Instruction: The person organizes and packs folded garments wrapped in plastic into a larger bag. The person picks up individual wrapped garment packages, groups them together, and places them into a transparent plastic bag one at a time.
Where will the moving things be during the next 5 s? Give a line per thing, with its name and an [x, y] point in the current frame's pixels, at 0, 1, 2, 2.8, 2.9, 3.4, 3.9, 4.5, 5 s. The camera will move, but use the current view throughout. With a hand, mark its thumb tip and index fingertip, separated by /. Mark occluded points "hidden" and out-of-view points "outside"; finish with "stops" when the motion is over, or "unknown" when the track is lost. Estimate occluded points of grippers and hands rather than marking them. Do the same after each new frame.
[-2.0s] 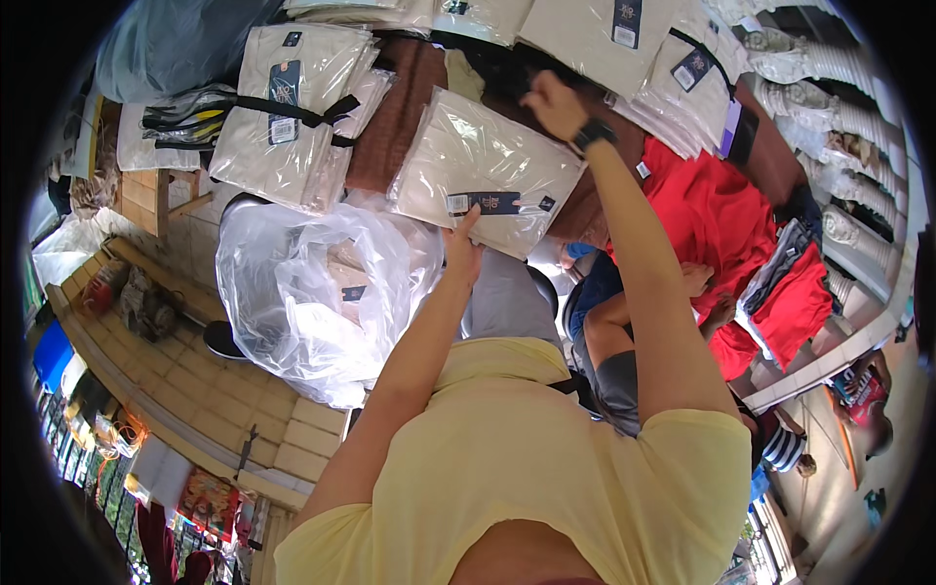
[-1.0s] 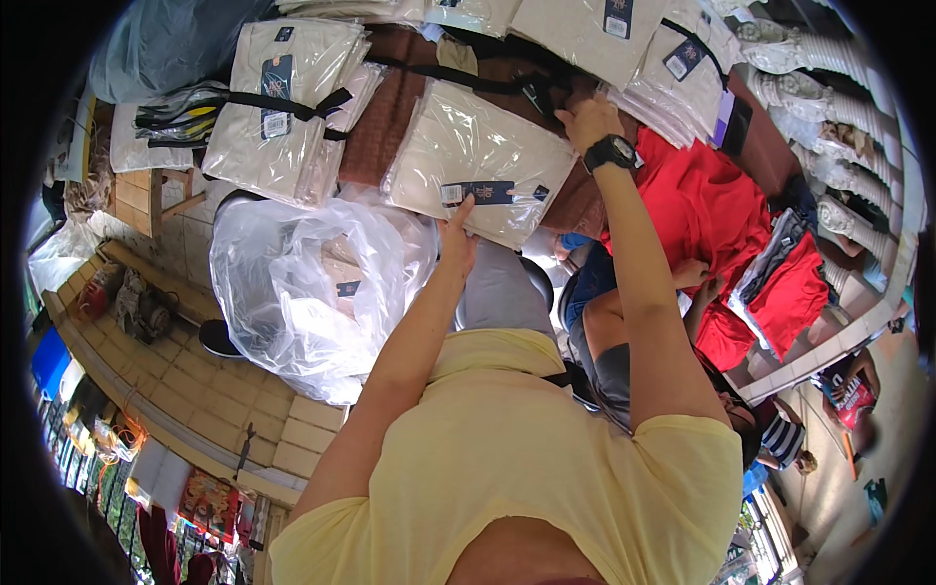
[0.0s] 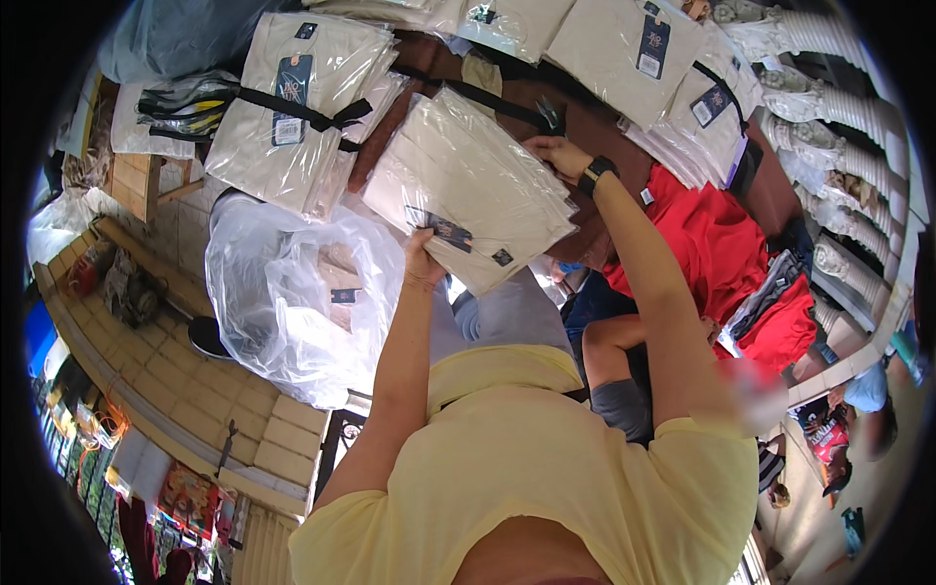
stack of plastic-wrapped cream garments: [468, 190] [520, 154] [515, 173] [473, 190] [471, 194] [516, 171] [506, 193] [502, 156] [498, 142]
black fabric strap: [490, 101] [490, 101] [490, 101] [490, 101] [490, 101] [490, 101] [490, 101] [547, 250] [620, 237]
left hand: [428, 233]/[448, 217] [503, 233]/[502, 228] [517, 163]/[512, 132] [432, 218]/[438, 188] [416, 209]/[424, 186] [496, 199]/[489, 154] [536, 172]/[508, 136] [520, 125]/[486, 79] [586, 185]/[610, 167]
right hand: [528, 155]/[517, 151] [488, 255]/[501, 235] [525, 208]/[508, 192] [541, 245]/[549, 202] [528, 236]/[550, 192] [535, 233]/[548, 193] [553, 216]/[534, 198] [528, 225]/[540, 217] [590, 233]/[587, 240]

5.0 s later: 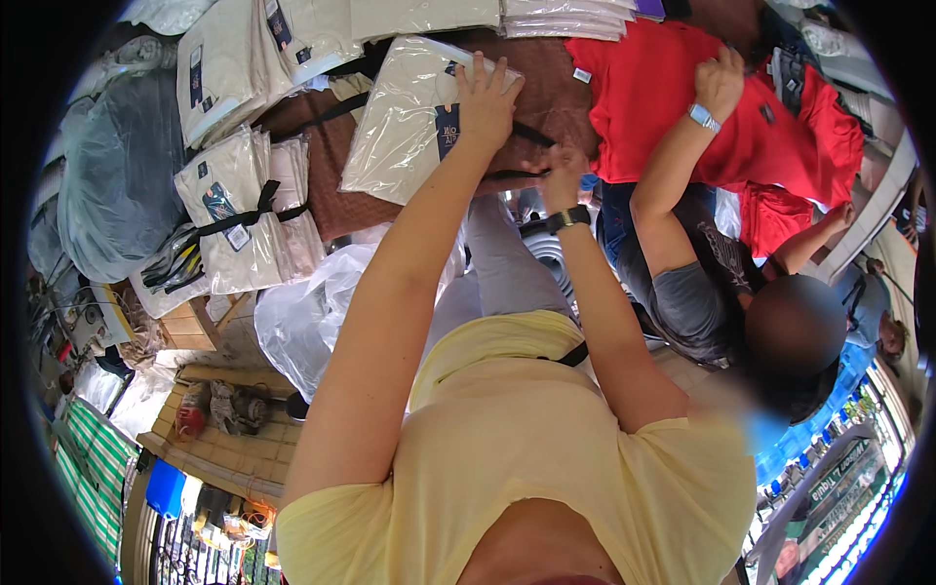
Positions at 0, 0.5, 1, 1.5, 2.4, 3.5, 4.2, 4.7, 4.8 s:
black fabric strap: [532, 136] [399, 76] [422, 123] [365, 98] [301, 112] [414, 109] [395, 112] [391, 114] [432, 135]
left hand: [514, 106]/[521, 75] [449, 169]/[446, 141] [367, 96]/[367, 113] [358, 105]/[347, 90] [293, 88]/[277, 92] [382, 99]/[365, 112] [359, 113]/[362, 99] [362, 111]/[361, 95] [366, 106]/[363, 91]
right hand: [553, 146]/[556, 154] [393, 132]/[387, 111] [493, 130]/[509, 135] [399, 127]/[401, 104] [498, 130]/[492, 119] [361, 96]/[345, 100] [460, 117]/[456, 93] [417, 121]/[419, 119] [394, 113]/[400, 115]

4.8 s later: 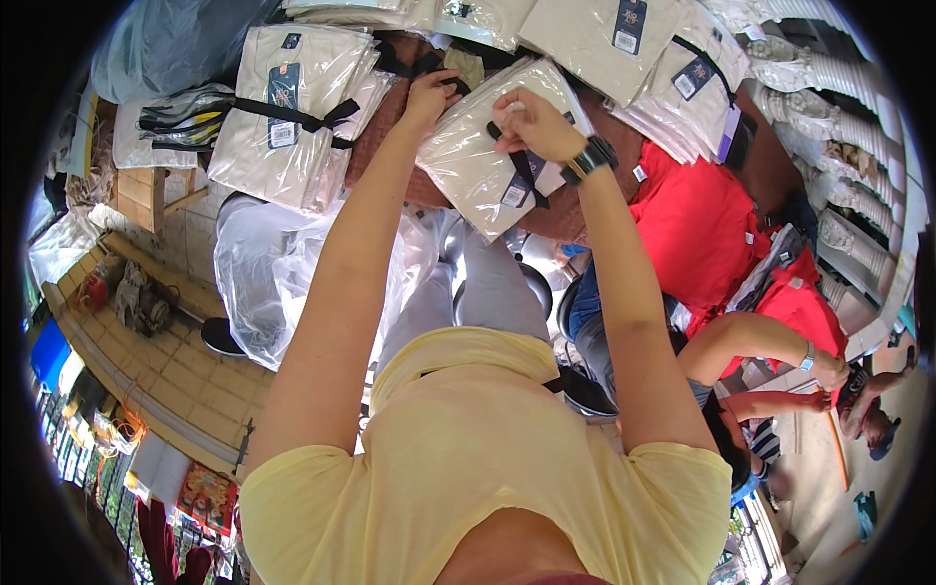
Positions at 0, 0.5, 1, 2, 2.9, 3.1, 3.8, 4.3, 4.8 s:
black fabric strap: [518, 158] [455, 84] [502, 116] [464, 67] [513, 127] [514, 127] [500, 119] stops
left hand: [454, 88]/[458, 73] [459, 87]/[461, 72] [456, 99]/[464, 73] [446, 82]/[448, 67] [461, 90]/[463, 56] [468, 88]/[459, 58] [466, 88]/[454, 68] [449, 88]/[444, 85] [417, 81]/[417, 82]
right hand: [497, 118]/[495, 122] [544, 185]/[548, 176] [449, 39]/[452, 35] [479, 80]/[480, 76] [471, 80]/[466, 68] [467, 75]/[464, 63] [459, 77]/[457, 62] [475, 76]/[480, 67] [512, 96]/[513, 86]

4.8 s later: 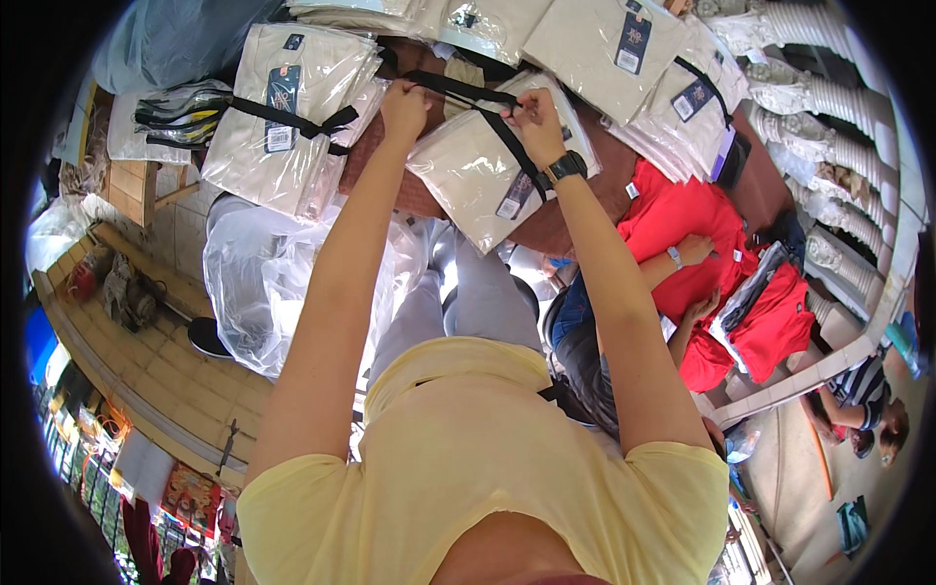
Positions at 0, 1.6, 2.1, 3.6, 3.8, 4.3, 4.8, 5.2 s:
stack of plastic-wrapped cream garments: [502, 161] [540, 181] [539, 188] [542, 199] [533, 191] stops
black fabric strap: [502, 130] [505, 171] [510, 182] [517, 196] stops
left hand: [422, 87]/[421, 87] [494, 146]/[475, 167] [496, 167]/[469, 143] [526, 151]/[520, 111] [536, 142]/[532, 107] [548, 138]/[543, 101] [579, 161]/[576, 125] [583, 156]/[590, 125]
right hand: [517, 109]/[518, 100] [498, 184]/[536, 144] [525, 147]/[559, 115] [550, 261]/[591, 240] [545, 271]/[576, 245] [555, 271]/[576, 247] [549, 265]/[541, 261] [534, 251]/[516, 250]

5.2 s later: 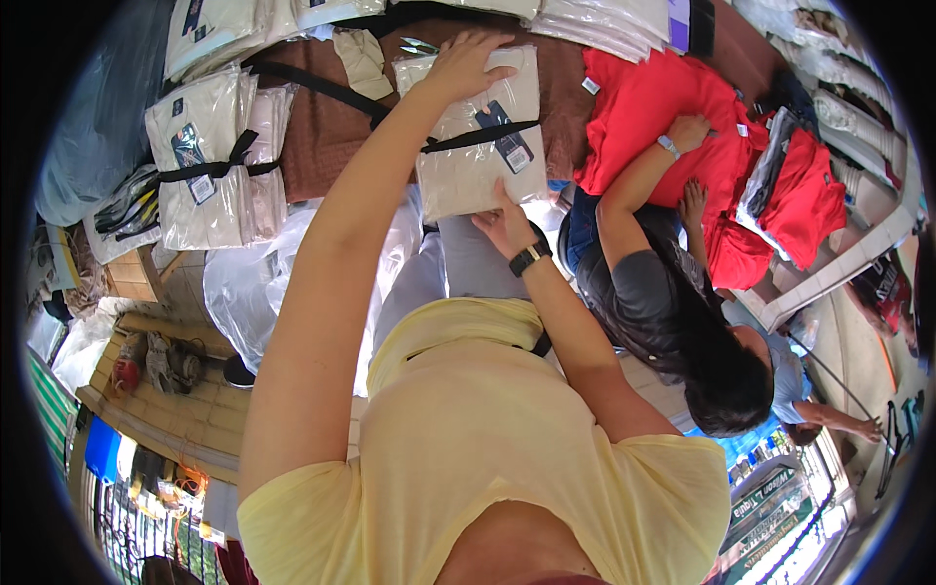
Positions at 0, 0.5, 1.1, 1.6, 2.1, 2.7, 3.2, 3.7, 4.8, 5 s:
black fabric strap: [456, 142] [445, 143] [451, 138] [454, 135] [454, 135] [434, 135] [431, 138] [419, 139] [421, 139] [432, 139]
left hand: [509, 69]/[504, 36] [418, 153]/[417, 143] [419, 146]/[415, 140] [422, 201]/[461, 201] [456, 199]/[457, 196] [426, 128]/[427, 132] [413, 137]/[412, 137] [419, 142]/[418, 144] [404, 153]/[390, 147] [418, 157]/[411, 155]
right hand: [499, 186]/[485, 191] [466, 144]/[463, 134] [419, 107]/[424, 55] [422, 91]/[437, 53] [426, 91]/[437, 54] [428, 129]/[431, 122] [440, 141]/[433, 132] [419, 138]/[416, 132] [426, 135]/[422, 111] [445, 155]/[436, 130]

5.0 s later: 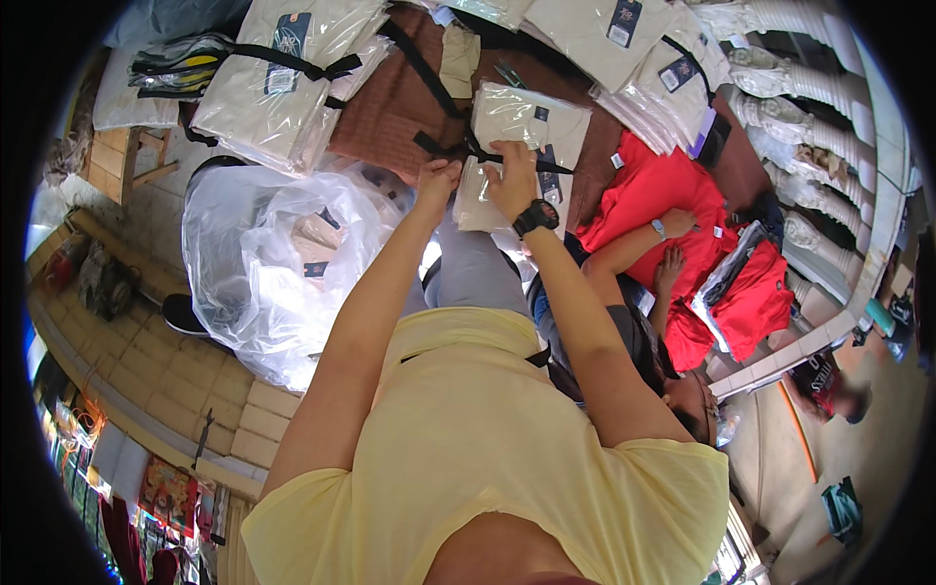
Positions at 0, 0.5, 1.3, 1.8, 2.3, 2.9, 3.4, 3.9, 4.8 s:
black fabric strap: [477, 152] [470, 144] [470, 136] [466, 130] [465, 135] [456, 134] [460, 135] [456, 138] [465, 135]
left hand: [455, 164]/[445, 160] [460, 153]/[459, 140] [458, 138]/[461, 134] [454, 144]/[452, 139] [463, 149]/[457, 129] [467, 148]/[462, 140] [460, 139]/[455, 143] [436, 149]/[431, 151] [461, 139]/[457, 141]
right hand: [491, 169]/[495, 145] [477, 156]/[485, 143] [480, 144]/[483, 141] [483, 131]/[488, 127] [476, 126]/[476, 117] [464, 121]/[464, 112] [472, 152]/[473, 142] stops

